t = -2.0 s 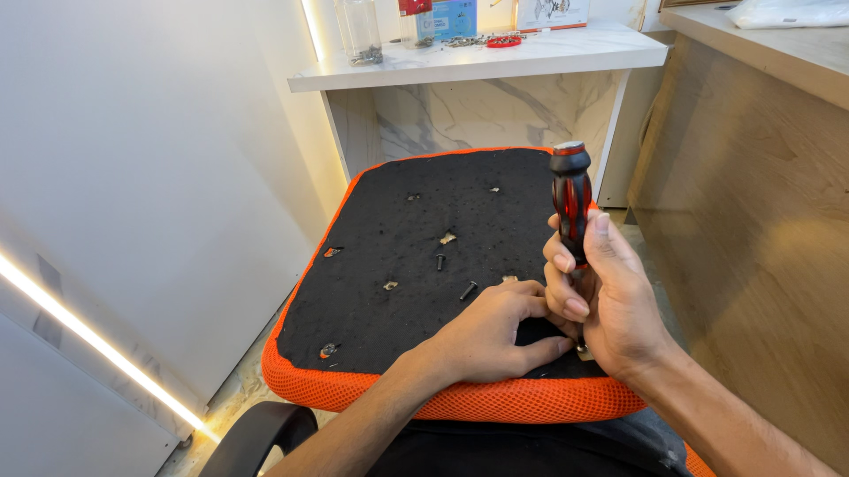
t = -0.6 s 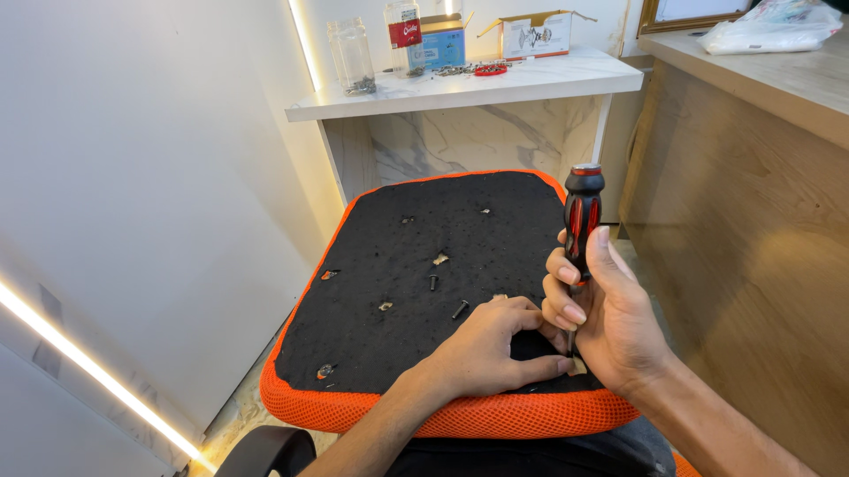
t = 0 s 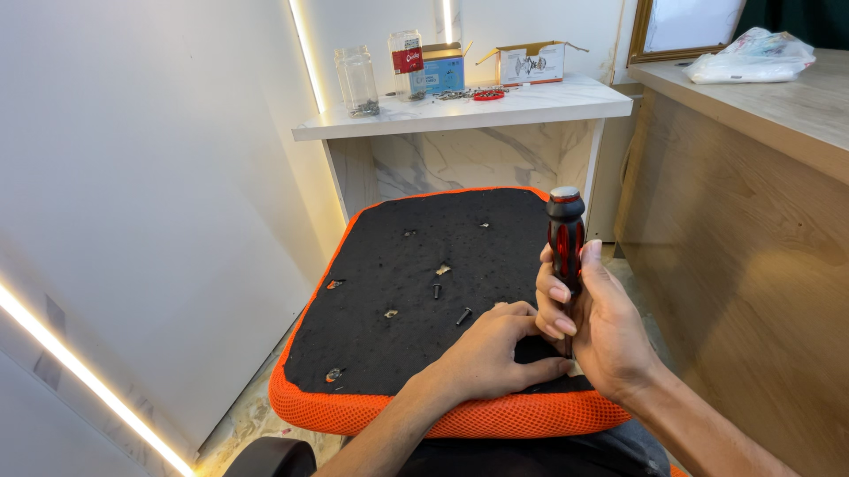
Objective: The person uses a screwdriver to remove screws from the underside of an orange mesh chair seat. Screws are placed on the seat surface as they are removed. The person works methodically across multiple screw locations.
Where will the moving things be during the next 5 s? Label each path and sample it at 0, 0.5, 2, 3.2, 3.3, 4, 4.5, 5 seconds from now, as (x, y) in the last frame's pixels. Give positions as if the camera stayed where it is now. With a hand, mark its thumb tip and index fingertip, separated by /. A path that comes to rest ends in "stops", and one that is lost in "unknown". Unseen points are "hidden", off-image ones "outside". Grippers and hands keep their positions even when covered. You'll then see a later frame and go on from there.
red and black screwdriver: (566, 264) (582, 257) (582, 259) (584, 261) (585, 261) (581, 261) (582, 261) (573, 260)
right hand: (600, 238)/(543, 261) (613, 234)/(566, 250) (618, 224)/(558, 261) (617, 226)/(562, 258) (618, 227)/(565, 255) (615, 231)/(566, 255) (617, 229)/(560, 254) (605, 228)/(552, 260)

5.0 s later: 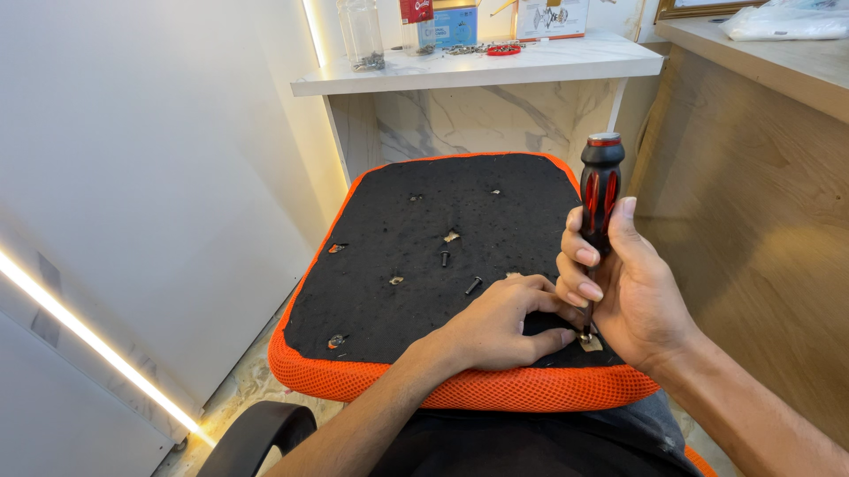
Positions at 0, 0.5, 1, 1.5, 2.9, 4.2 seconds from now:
left hand: (571, 345)/(576, 329) (570, 345)/(574, 318) (570, 328)/(551, 285) stops

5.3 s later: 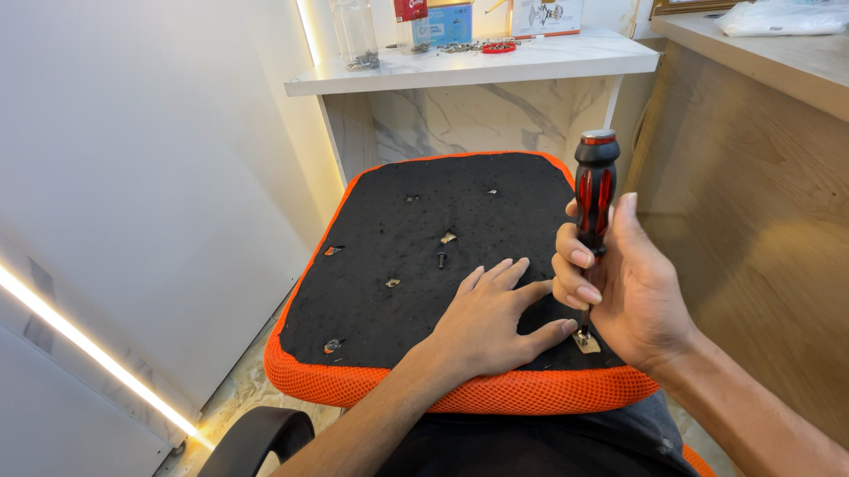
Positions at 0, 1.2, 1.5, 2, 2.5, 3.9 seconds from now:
right hand: (636, 194)/(571, 220) (636, 194)/(566, 224) (637, 194)/(565, 225) (631, 177)/(574, 235) (629, 184)/(571, 233) (663, 179)/(582, 218)

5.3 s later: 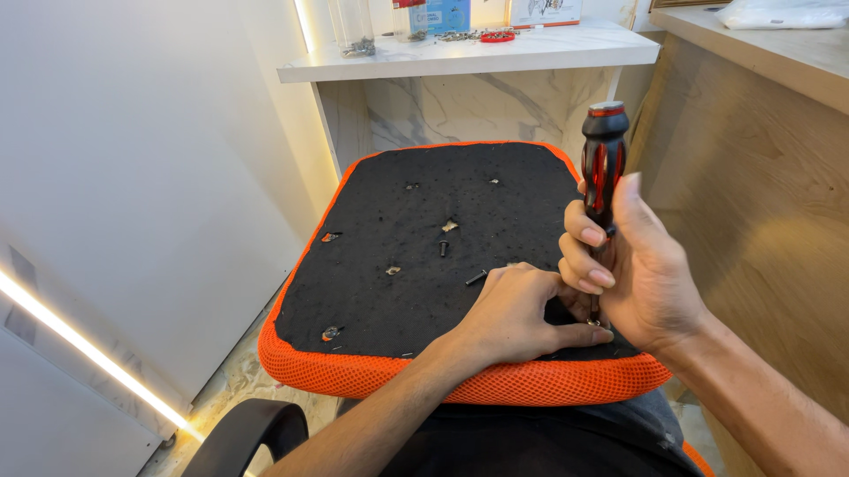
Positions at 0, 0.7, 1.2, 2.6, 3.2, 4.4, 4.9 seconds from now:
red and black screwdriver: (600, 203) (588, 208) (619, 209) (605, 214) (600, 211) (607, 208) (600, 206)
right hand: (642, 173)/(586, 204) (622, 184)/(580, 212) (666, 170)/(591, 206) (648, 168)/(580, 211) (640, 162)/(573, 212) (645, 152)/(586, 212) (650, 169)/(582, 197)

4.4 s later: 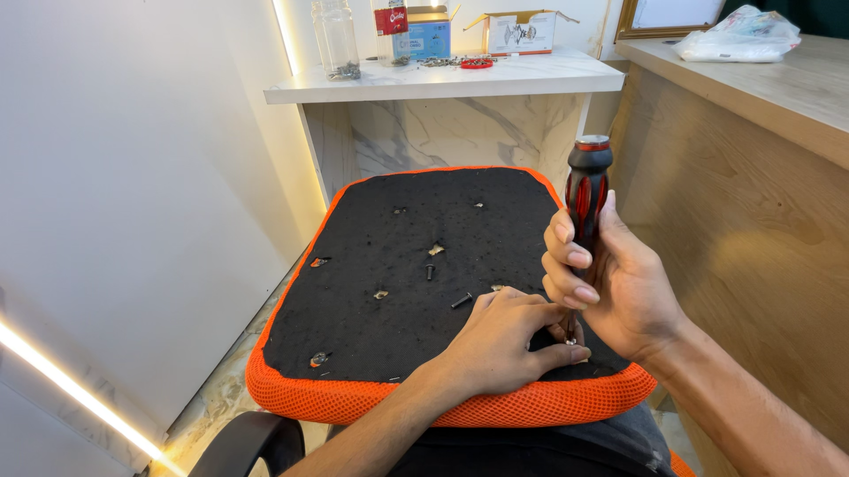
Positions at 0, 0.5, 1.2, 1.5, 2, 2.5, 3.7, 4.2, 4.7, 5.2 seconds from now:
red and black screwdriver: (582, 232) (576, 230) (570, 242) (569, 238) (577, 236) (576, 232) (577, 236) (623, 218) (627, 251) (572, 264)
silver screw: (570, 343) (568, 343) (563, 341) (561, 344) (566, 349) (564, 345) (554, 343) (554, 341) (498, 275) (453, 292)
left hand: (588, 358)/(570, 341) (583, 360)/(555, 349) (576, 357)/(558, 354) (573, 359)/(563, 342) (577, 361)/(565, 344) (579, 357)/(558, 345) (581, 358)/(565, 352) (577, 349)/(568, 337) (519, 276)/(512, 272) (463, 284)/(461, 280)
right hand: (615, 180)/(562, 235) (620, 195)/(559, 221) (614, 194)/(548, 233) (610, 199)/(552, 229) (620, 183)/(553, 236) (614, 193)/(558, 226) (621, 185)/(552, 229) (675, 185)/(612, 210) (664, 214)/(627, 225) (583, 233)/(551, 248)

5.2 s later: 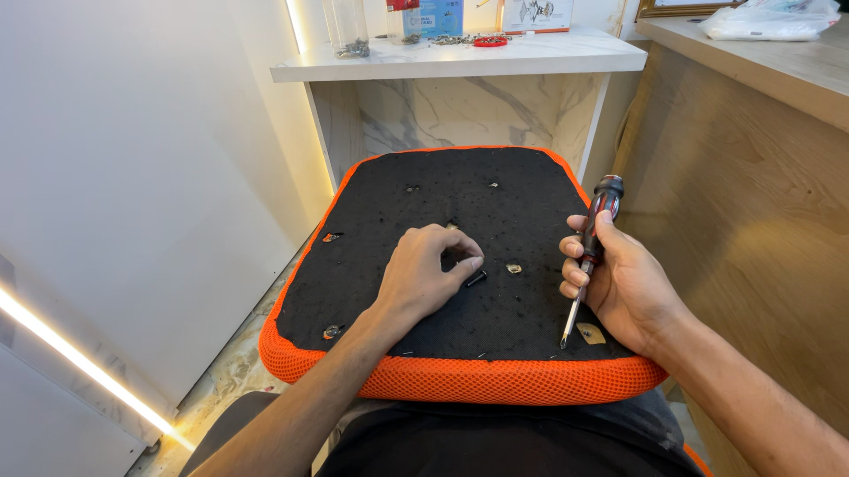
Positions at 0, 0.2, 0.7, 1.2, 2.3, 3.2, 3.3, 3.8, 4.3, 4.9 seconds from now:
red and black screwdriver: (593, 241) (594, 243) (613, 261) (647, 274) (550, 214) (390, 233) (401, 226) (415, 230) (418, 236) (413, 238)
orange mesh chair seat: (455, 262) (455, 262) (462, 264) (477, 272) (488, 269) (479, 276) stops
silver screw: (479, 264) (460, 271) stops
left hand: (479, 261)/(476, 257) (435, 226)/(425, 217) (383, 240)/(334, 224) (396, 246)/(347, 226) (406, 286)/(403, 249) (390, 360)/(393, 323) (391, 359)/(396, 320) (386, 365)/(392, 334) (400, 353)/(387, 327) (407, 334)/(392, 302)
right hand: (606, 209)/(571, 225) (586, 217)/(571, 228) (588, 259)/(599, 272) (613, 274)/(633, 275) (507, 198)/(519, 207) (394, 236)/(380, 239) (406, 233)/(394, 236) (416, 234)/(404, 223) (411, 235)/(401, 233) (403, 238)/(389, 232)

